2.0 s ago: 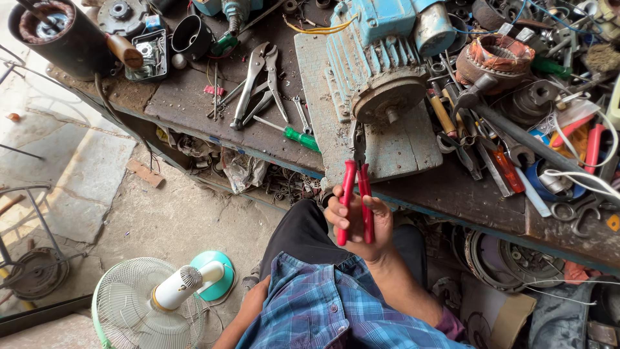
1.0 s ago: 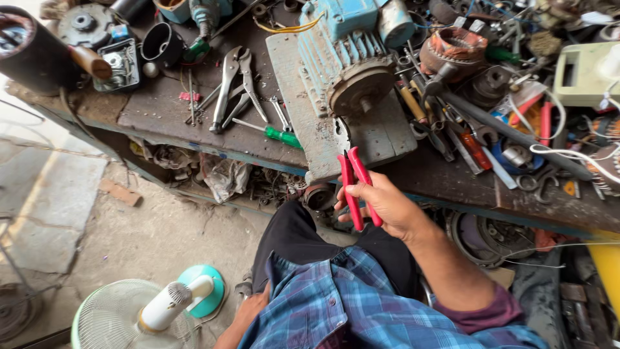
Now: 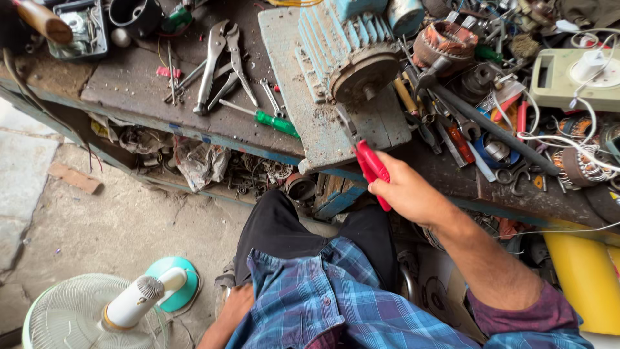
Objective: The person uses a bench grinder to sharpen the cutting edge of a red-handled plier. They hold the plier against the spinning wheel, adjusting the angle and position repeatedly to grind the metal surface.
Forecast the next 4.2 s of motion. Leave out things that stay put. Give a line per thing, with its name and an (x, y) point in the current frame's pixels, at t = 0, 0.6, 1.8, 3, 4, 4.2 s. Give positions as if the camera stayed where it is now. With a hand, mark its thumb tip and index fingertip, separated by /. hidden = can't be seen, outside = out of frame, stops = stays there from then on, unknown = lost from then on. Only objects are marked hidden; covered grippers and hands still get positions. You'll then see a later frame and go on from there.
left hand: (261, 303)/(263, 294) (250, 287)/(251, 278) (350, 159)/(341, 179) (365, 164)/(360, 175) (348, 175)/(353, 187) (349, 175)/(356, 187)
right hand: (370, 187)/(361, 161) (363, 169)/(374, 139) (350, 171)/(363, 158) (358, 180)/(351, 181) (362, 167)/(364, 153) (360, 165)/(360, 155)

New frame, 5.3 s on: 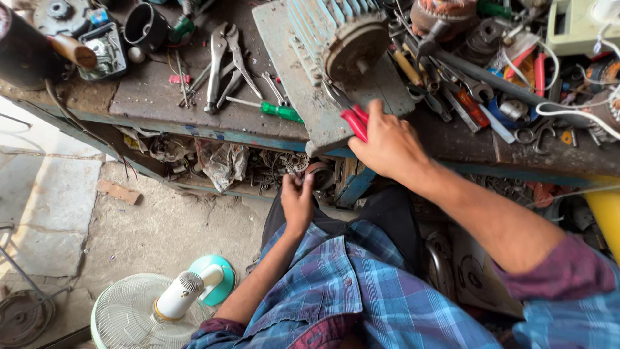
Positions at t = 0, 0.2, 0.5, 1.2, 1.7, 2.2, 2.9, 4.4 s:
red-handled pliers: (354, 118) (341, 140) (357, 197) (339, 184) (402, 180) (357, 144) (349, 143) (350, 132)
left hand: (309, 174)/(300, 184) (320, 179)/(311, 192) (320, 162)/(310, 165) (466, 279)/(449, 220) (345, 149)/(362, 156) (360, 152)/(354, 154) (348, 124)/(327, 137) (348, 121)/(335, 131)
right hand: (357, 138)/(375, 114) (348, 164)/(351, 140) (366, 220)/(357, 197) (377, 230)/(373, 207) (411, 202)/(396, 177) (371, 169)/(350, 152) (358, 161)/(337, 147) (365, 153)/(338, 139)

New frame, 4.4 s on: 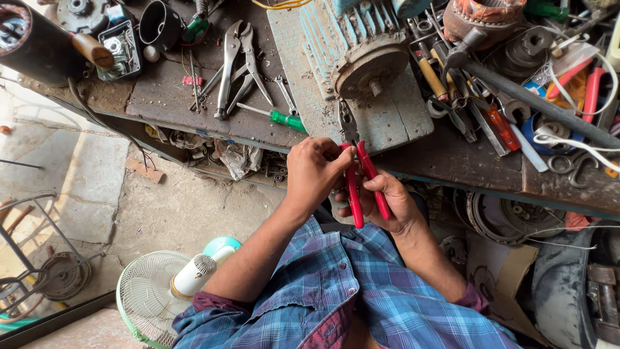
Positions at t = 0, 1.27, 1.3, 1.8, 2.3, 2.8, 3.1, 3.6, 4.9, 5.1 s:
left hand: (351, 148)/(339, 156) (360, 146)/(336, 145) (360, 146)/(334, 142) (350, 145)/(330, 136) (352, 149)/(333, 150) (353, 145)/(336, 146) (356, 143)/(339, 144) (350, 148)/(337, 147) (353, 138)/(341, 147) (350, 135)/(342, 144)
right hand: (370, 181)/(343, 160) (376, 167)/(350, 169) (377, 167)/(351, 170) (368, 167)/(341, 168) (362, 170)/(337, 173) (372, 174)/(341, 164) (373, 170)/(342, 159) (362, 173)/(340, 179) (373, 170)/(343, 167) (371, 169)/(340, 169)

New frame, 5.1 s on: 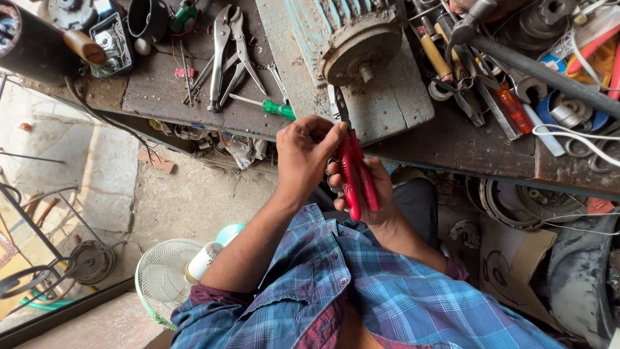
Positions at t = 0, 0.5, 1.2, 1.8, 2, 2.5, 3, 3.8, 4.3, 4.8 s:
red-handled pliers: (349, 146) (348, 149) (348, 146) (344, 150) (345, 150) (347, 146) (355, 129) (356, 151) (363, 156) (350, 152)
left hand: (343, 125)/(337, 134) (337, 132)/(330, 140) (345, 121)/(337, 133) (334, 132)/(327, 144) (335, 134)/(329, 144) (347, 123)/(330, 136) (343, 101)/(326, 120) (347, 161)/(332, 162) (367, 169)/(375, 160) (357, 164)/(371, 172)
right hand: (370, 158)/(336, 160) (362, 158)/(334, 167) (366, 150)/(337, 156) (359, 153)/(329, 164) (360, 156)/(329, 169) (366, 149)/(332, 154) (375, 151)/(348, 158) (365, 188)/(357, 171) (369, 192)/(380, 188) (356, 187)/(370, 183)

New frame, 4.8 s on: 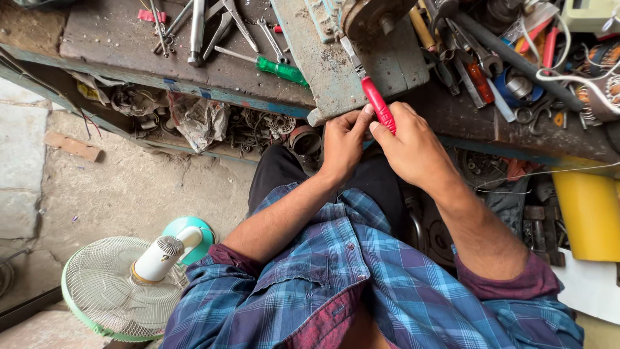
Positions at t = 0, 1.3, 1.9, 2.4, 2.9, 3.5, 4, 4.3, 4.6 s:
left hand: (370, 109)/(379, 121) (364, 129)/(371, 139) (375, 115)/(375, 134) (367, 103)/(367, 121) (370, 104)/(368, 124) (363, 105)/(378, 115) (385, 96)/(418, 105) (375, 104)/(413, 97) (371, 99)/(394, 111)
right hand: (377, 126)/(387, 124) (375, 128)/(389, 111) (375, 123)/(375, 117) (371, 124)/(374, 105) (370, 123)/(371, 105) (369, 119)/(385, 107) (372, 121)/(393, 100) (370, 126)/(398, 93) (368, 134)/(373, 110)

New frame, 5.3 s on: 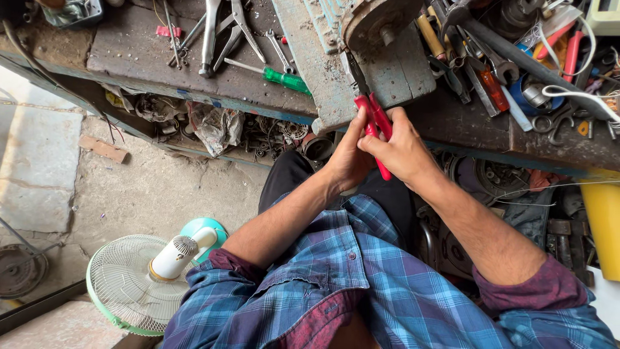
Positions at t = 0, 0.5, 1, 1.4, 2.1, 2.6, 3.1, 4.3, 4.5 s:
red-handled pliers: (369, 108) (371, 88) (386, 112) (381, 112) (378, 101) (380, 100) (386, 99) (369, 104) (372, 100)
left hand: (356, 111)/(388, 124) (359, 92)/(400, 99) (377, 133)/(386, 128) (384, 135)/(384, 121) (384, 122)/(393, 125) (370, 139)/(373, 151) (373, 148)/(371, 158) (371, 150)/(353, 147) (377, 148)/(357, 141)
right hand: (363, 141)/(379, 121) (368, 120)/(393, 100) (381, 135)/(375, 138) (386, 144)/(375, 136) (381, 121)/(395, 112) (380, 128)/(392, 125) (388, 121)/(403, 107) (384, 128)/(348, 114) (386, 126)/(349, 110)

